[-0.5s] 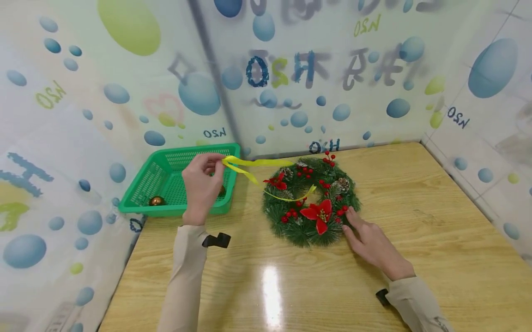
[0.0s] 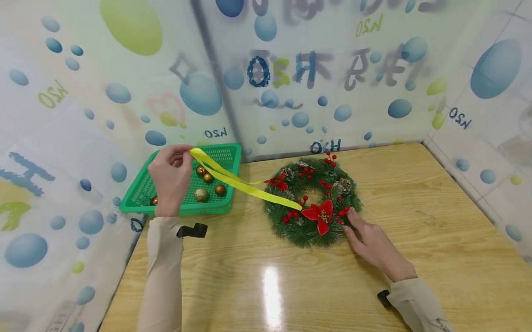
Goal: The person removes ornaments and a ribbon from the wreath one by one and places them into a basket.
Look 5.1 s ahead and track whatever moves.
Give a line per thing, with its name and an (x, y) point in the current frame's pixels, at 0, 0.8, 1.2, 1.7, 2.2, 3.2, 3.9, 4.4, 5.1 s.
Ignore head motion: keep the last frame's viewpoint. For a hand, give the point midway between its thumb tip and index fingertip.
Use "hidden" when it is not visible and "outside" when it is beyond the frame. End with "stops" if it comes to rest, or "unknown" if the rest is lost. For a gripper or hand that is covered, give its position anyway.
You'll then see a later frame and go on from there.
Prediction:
yellow ribbon: (233, 180) (171, 163) (155, 155) (168, 161) (195, 192) (197, 192) (199, 189) (194, 179) (201, 181)
left hand: (186, 149) (133, 127) (124, 115) (135, 120) (172, 169) (174, 207) (177, 190) (177, 166) (182, 171)

